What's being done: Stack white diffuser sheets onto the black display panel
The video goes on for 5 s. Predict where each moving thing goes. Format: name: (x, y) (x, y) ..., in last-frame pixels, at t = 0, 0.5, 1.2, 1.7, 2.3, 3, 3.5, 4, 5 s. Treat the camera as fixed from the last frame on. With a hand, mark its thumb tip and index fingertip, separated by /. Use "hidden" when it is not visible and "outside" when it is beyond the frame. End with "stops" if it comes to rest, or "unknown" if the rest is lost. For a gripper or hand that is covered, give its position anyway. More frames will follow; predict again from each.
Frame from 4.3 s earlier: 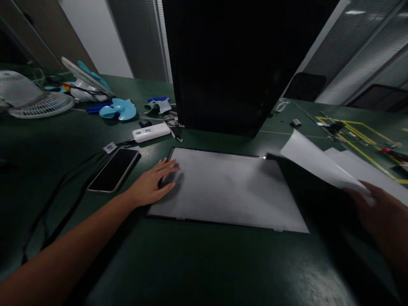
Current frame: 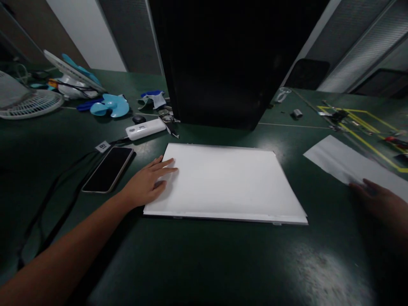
black display panel: hidden hidden hidden hidden (226, 181) (250, 195) (320, 212) (343, 188) (278, 202)
translucent white diffuser sheet: (357, 172) (332, 172) (226, 187) (218, 183) (224, 180) (251, 194) (328, 212) (351, 182) hidden
left hand: (165, 182)/(176, 171) (169, 183)/(174, 173) (174, 186)/(176, 163) (170, 178)/(176, 165) (172, 178)/(175, 165) (203, 233)/(205, 229) (263, 203)/(254, 205) (311, 187)/(308, 186) (224, 221)/(236, 209)
right hand: (352, 186)/(365, 184) (330, 178)/(338, 173) (286, 186)/(298, 174) (281, 203)/(289, 189) (311, 192)/(306, 180) (333, 212)/(329, 201) unknown

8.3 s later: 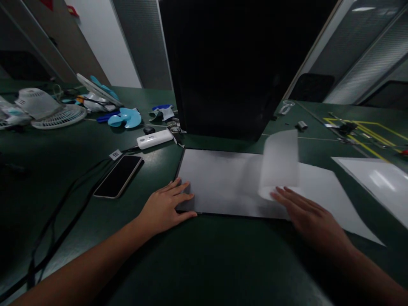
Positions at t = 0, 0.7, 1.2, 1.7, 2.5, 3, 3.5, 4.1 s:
glossy white sheet: (379, 183) (379, 183) hidden hidden (242, 184) (232, 182) stops
translucent white diffuser sheet: (300, 183) (241, 182) (239, 182) (239, 182) hidden hidden hidden hidden
translucent white diffuser sheet: hidden hidden hidden hidden (378, 184) (378, 184) (323, 184) (269, 184)
left hand: (194, 215)/(192, 197) (194, 215)/(192, 191) (193, 214)/(190, 194) (192, 214)/(191, 194) (192, 214)/(189, 181) (193, 214)/(190, 190) (192, 213)/(189, 190) (191, 210)/(185, 175)
right hand: (291, 213)/(275, 196) (253, 214)/(240, 196) unknown

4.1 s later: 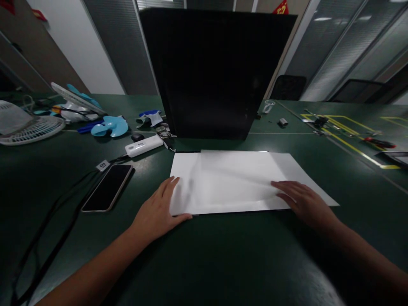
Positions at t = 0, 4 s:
left hand: (188, 213)/(179, 180) (190, 228)/(204, 217)

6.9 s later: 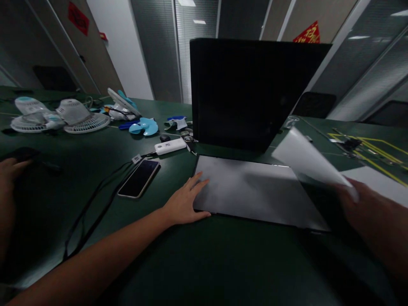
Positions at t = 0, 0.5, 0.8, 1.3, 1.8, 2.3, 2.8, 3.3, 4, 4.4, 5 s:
translucent white diffuser sheet: (379, 183) (379, 183) (379, 183) (376, 187) (373, 182) (293, 197) (264, 192) (255, 191) stops
translucent white diffuser sheet: hidden hidden hidden hidden (400, 187) (400, 187) (400, 187) (400, 187) (390, 198) (375, 193) (383, 198)
left hand: (206, 216)/(207, 181) (207, 217)/(211, 194) (208, 216)/(209, 193) (207, 215)/(207, 190) (209, 215)/(207, 190) (208, 214)/(206, 177) (207, 214)/(210, 184) (207, 216)/(210, 190) stops

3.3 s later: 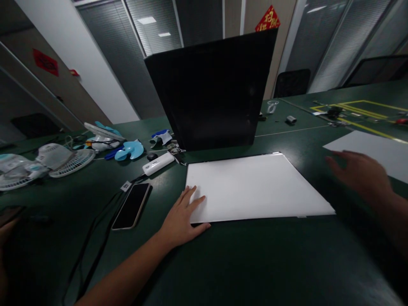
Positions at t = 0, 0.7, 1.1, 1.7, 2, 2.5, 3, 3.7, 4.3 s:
translucent white diffuser sheet: (376, 153) (376, 161) (363, 159) (370, 162) (377, 165) outside (377, 167) (268, 200) (267, 202)
right hand: (326, 162)/(331, 155) (347, 161)/(356, 162) (340, 164)/(359, 163) (334, 167)/(351, 172) (335, 166)/(348, 164) (336, 165)/(346, 164) (337, 157)/(342, 147) (283, 176)/(284, 166) (292, 170)/(296, 170)

